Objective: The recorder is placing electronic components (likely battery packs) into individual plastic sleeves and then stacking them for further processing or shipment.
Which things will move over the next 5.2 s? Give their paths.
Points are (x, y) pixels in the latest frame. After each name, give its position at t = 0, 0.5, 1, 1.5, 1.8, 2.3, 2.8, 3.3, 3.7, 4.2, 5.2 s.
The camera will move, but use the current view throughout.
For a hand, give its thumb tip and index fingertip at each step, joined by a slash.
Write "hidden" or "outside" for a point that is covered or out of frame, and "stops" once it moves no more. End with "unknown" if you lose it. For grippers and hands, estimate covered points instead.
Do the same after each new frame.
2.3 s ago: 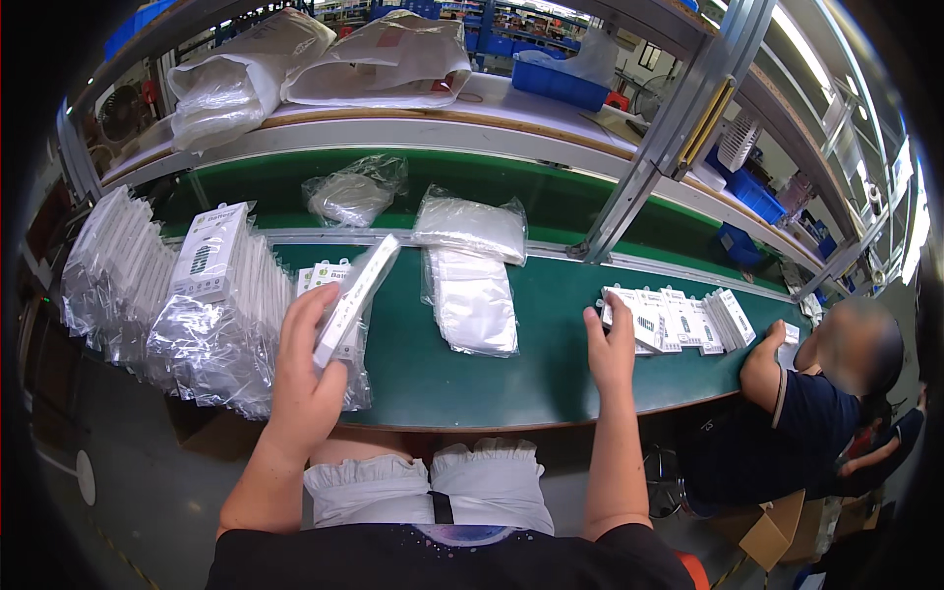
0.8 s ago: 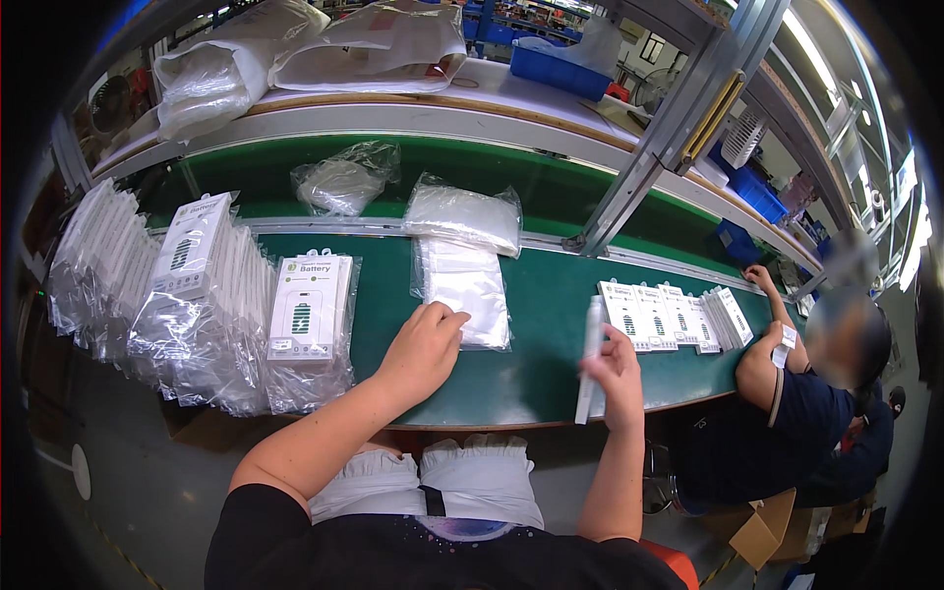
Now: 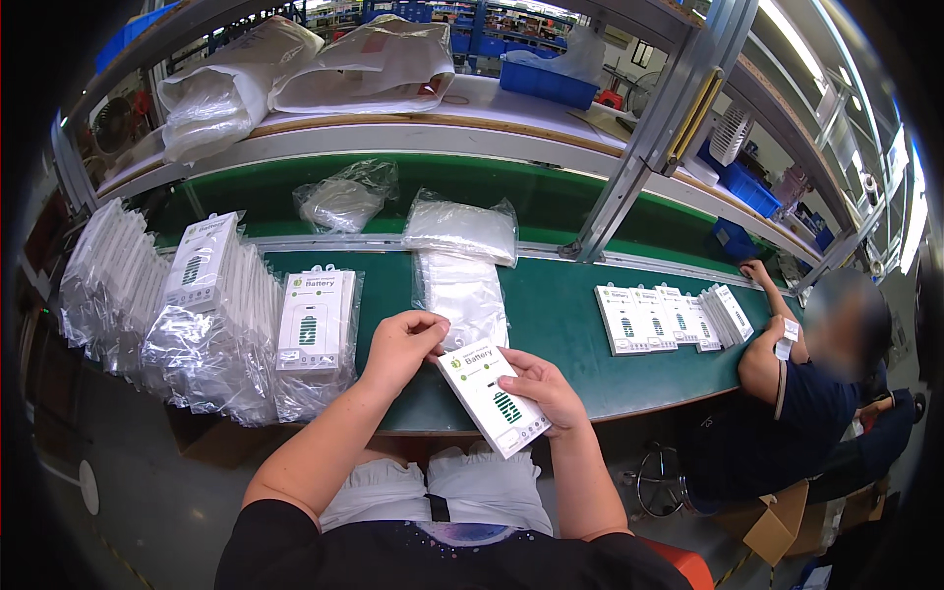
white battery box: (494, 395) (499, 365) (494, 343) (522, 370) (405, 306) (312, 305) stops
white battery box: (619, 320) (619, 320) (619, 320) (619, 320) (619, 320) (589, 327) (541, 380) (540, 385) (490, 377) (498, 380) (656, 361)
white battery box: (652, 319) (652, 319) (652, 319) (652, 319) (652, 319) (630, 327) (605, 348) stops
clear plastic sleeve: (462, 301) (477, 298) (491, 329) (525, 362) (405, 311) (315, 310) (311, 318) stops
clear plastic sleeve: hidden hidden hidden (469, 310) (469, 310) (469, 310) (462, 305) (462, 302) (462, 292) (471, 304) (605, 366)
left hand: (447, 332)/(449, 330) (465, 355)/(462, 337) (484, 353)/(495, 341) (493, 366)/(518, 379) (377, 354)/(382, 306) (355, 363)/(344, 297) (444, 352)/(462, 344) (457, 341)/(463, 335) (456, 338)/(464, 329) (448, 345)/(458, 331) (513, 405)/(531, 399)
right hand: (504, 377)/(489, 352) (514, 358)/(516, 361) (497, 406)/(534, 319) (495, 415)/(492, 382) (550, 344)/(561, 308) (571, 341)/(604, 312) (533, 399)/(555, 358) (548, 363)/(525, 349) (496, 358)/(480, 335) (503, 361)/(498, 345) (587, 388)/(612, 359)

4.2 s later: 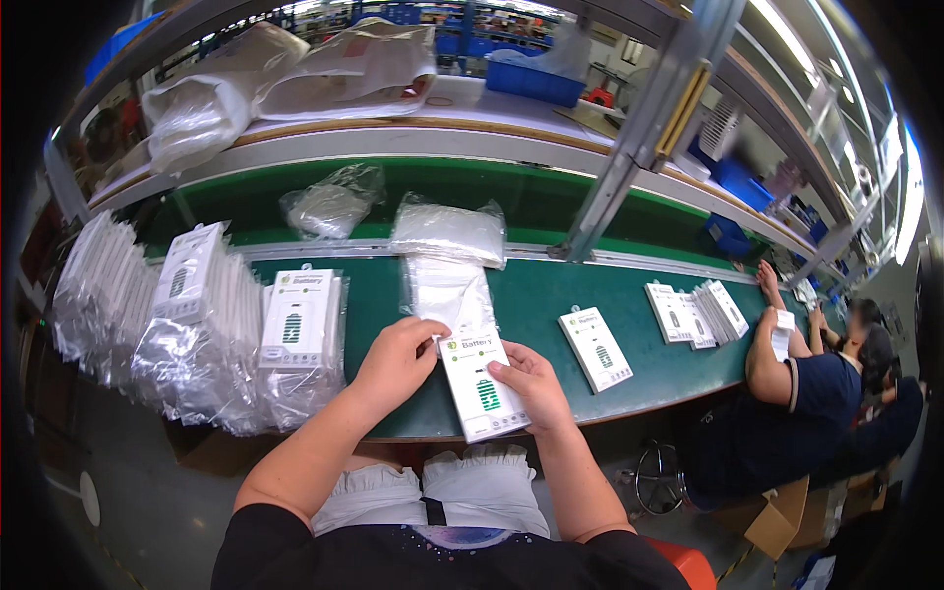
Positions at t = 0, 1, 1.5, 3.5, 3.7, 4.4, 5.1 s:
white battery box: (482, 383) (578, 349) (507, 381) (290, 295) (284, 306) stops
white battery box: (594, 348) (594, 348) (594, 348) (594, 333) (594, 330) (580, 309) (524, 381)
white battery box: (667, 313) (667, 313) (667, 313) (667, 313) (667, 313) (610, 323) (575, 335)
white battery box: (696, 320) (696, 320) (696, 320) (696, 320) (696, 320) (644, 321) (615, 336)
clear plastic sleeve: (454, 307) (573, 364) (500, 390) (289, 306) (283, 317) stops
left hand: (434, 349)/(443, 334) (499, 408)/(518, 401) (445, 398)/(468, 356) (284, 333)/(282, 300) (320, 341)/(316, 301) (420, 353)/(429, 339) (434, 336)/(441, 325)
right hand: (489, 363)/(484, 347) (573, 389)/(597, 358) (524, 406)/(535, 385) (556, 351)/(592, 319) (580, 341)/(610, 318) (591, 347)/(635, 332) (538, 360)/(507, 356)

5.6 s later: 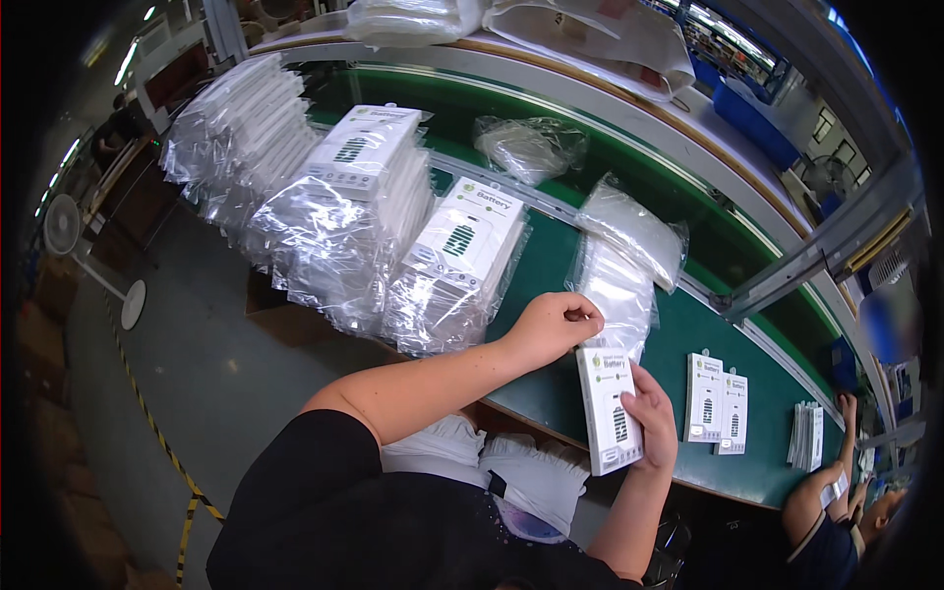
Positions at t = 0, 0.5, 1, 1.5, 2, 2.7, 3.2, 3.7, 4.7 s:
white battery box: (611, 407) (612, 400) (606, 391) (678, 450) (590, 240) (463, 221) stops
white battery box: (704, 398) (704, 398) (704, 398) (704, 398) (704, 398) (690, 388) (665, 408) (655, 429) (627, 423)
clear plastic sleeve: (612, 299) (620, 306) (614, 373) (672, 452) (584, 248) (458, 233) stops
left hand: (597, 334)/(598, 328) (589, 356)/(607, 348) (604, 353)/(615, 346) (629, 424)/(642, 427) (537, 292)/(564, 240) (565, 361)/(590, 349) (587, 337)/(602, 332) (581, 333)/(598, 330) (585, 343)/(593, 339)
right hand: (627, 395)/(620, 360) (634, 392)/(638, 383) (617, 406)/(617, 395) (709, 445)/(736, 426) (596, 439)/(619, 388) (671, 404)/(710, 392) (659, 417)/(687, 392) (688, 405)/(645, 390) (645, 414)/(635, 375)

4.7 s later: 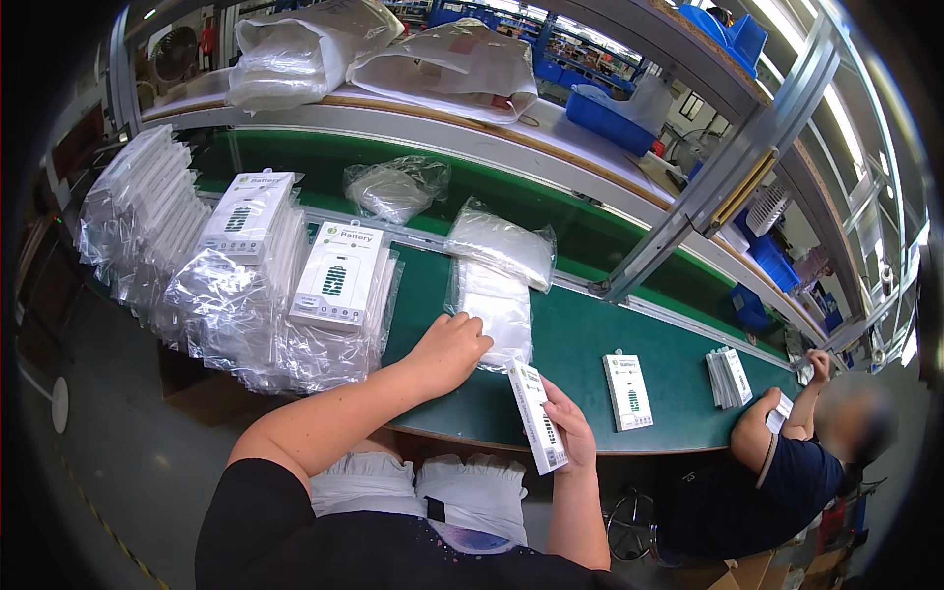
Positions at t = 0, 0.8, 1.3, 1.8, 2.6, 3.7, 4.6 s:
white battery box: (537, 417) (509, 402) (519, 387) (534, 368) (412, 264) (322, 263) (317, 253)
clear plastic sleeve: (493, 314) (493, 311) (510, 316) (530, 358) (407, 268) (322, 274) (315, 264)
stack of sleeved battery boxes: (339, 313) (339, 313) (339, 313) (339, 313) (339, 313) (326, 315) (314, 309)
left hand: (476, 358)/(483, 353) (474, 333)/(472, 330) (486, 371)/(490, 347) (510, 389)/(522, 376) (374, 318)/(397, 260) (204, 282)/(226, 267) (235, 319)/(245, 305)
right hand: (549, 405)/(530, 374) (520, 387)/(504, 364) (527, 378)/(530, 386) (518, 426)/(568, 361) (466, 450)/(478, 383) (369, 257)/(336, 270) (361, 303)/(352, 303)

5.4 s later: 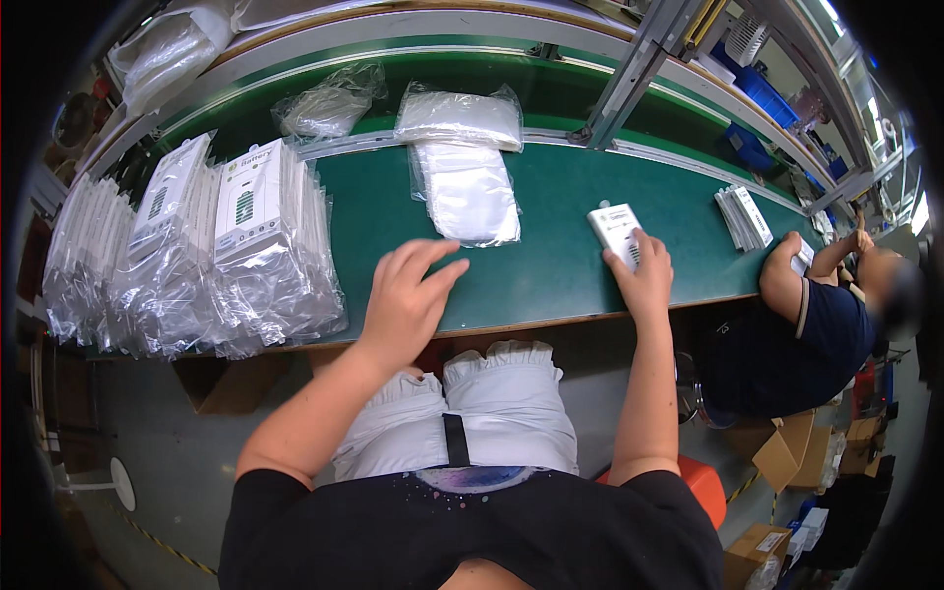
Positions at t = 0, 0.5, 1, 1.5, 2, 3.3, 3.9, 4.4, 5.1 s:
white battery box: (619, 239) (590, 269) (505, 298) (512, 279) (509, 274) (601, 291) (499, 297) (368, 219) (253, 189)
clear plastic sleeve: (468, 193) (468, 195) (469, 191) (471, 185) (476, 194) (598, 294) (491, 302) (365, 226) (253, 200)
left hand: (447, 281)/(460, 265) (461, 239)/(469, 228) (465, 232)/(465, 225) (455, 224)/(456, 216) (468, 254)/(464, 237) (527, 307)/(547, 310) (459, 319)/(486, 270) (313, 273)/(338, 214) (181, 240)/(151, 198)
right hand: (606, 254)/(641, 230) (616, 240)/(554, 246) (517, 278)/(483, 251) (519, 264)/(499, 235) (521, 268)/(527, 270) (648, 268)/(646, 251) (557, 251)/(562, 226) (542, 265)/(536, 282) (312, 137)/(315, 116)

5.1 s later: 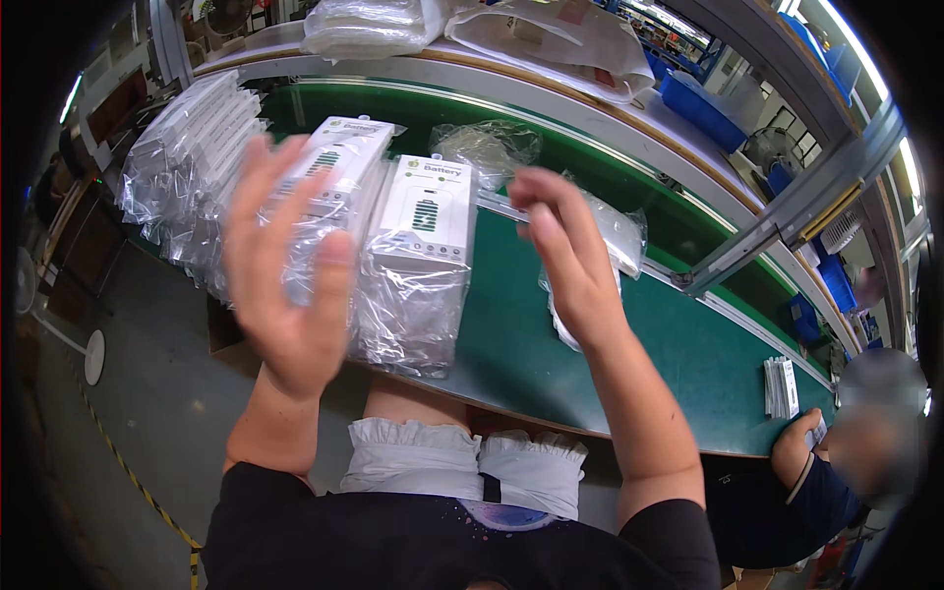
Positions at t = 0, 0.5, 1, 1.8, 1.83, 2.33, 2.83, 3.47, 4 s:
stack of white battery boxes: (780, 386) (780, 386) (780, 386) (780, 386) (776, 380) (773, 379) (714, 359) (745, 374) (745, 374)
white battery box: hidden hidden hidden hidden hidden hidden hidden (693, 352) (618, 375)
left hand: (358, 241)/(336, 170) (259, 212)/(261, 189) (236, 408)/(236, 331) (566, 443)/(564, 442) (564, 444)/(562, 443) (581, 434)/(577, 436) (572, 378)/(592, 366) (547, 339)/(558, 334) (556, 313)/(564, 306)
right hand: (524, 216)/(514, 184) (332, 135)/(350, 135) (572, 252)/(610, 214) (776, 378)/(797, 376) (770, 382)/(790, 377) (751, 370)/(748, 385) (683, 331)/(690, 355) (692, 349)/(707, 333) (640, 364)/(612, 349)

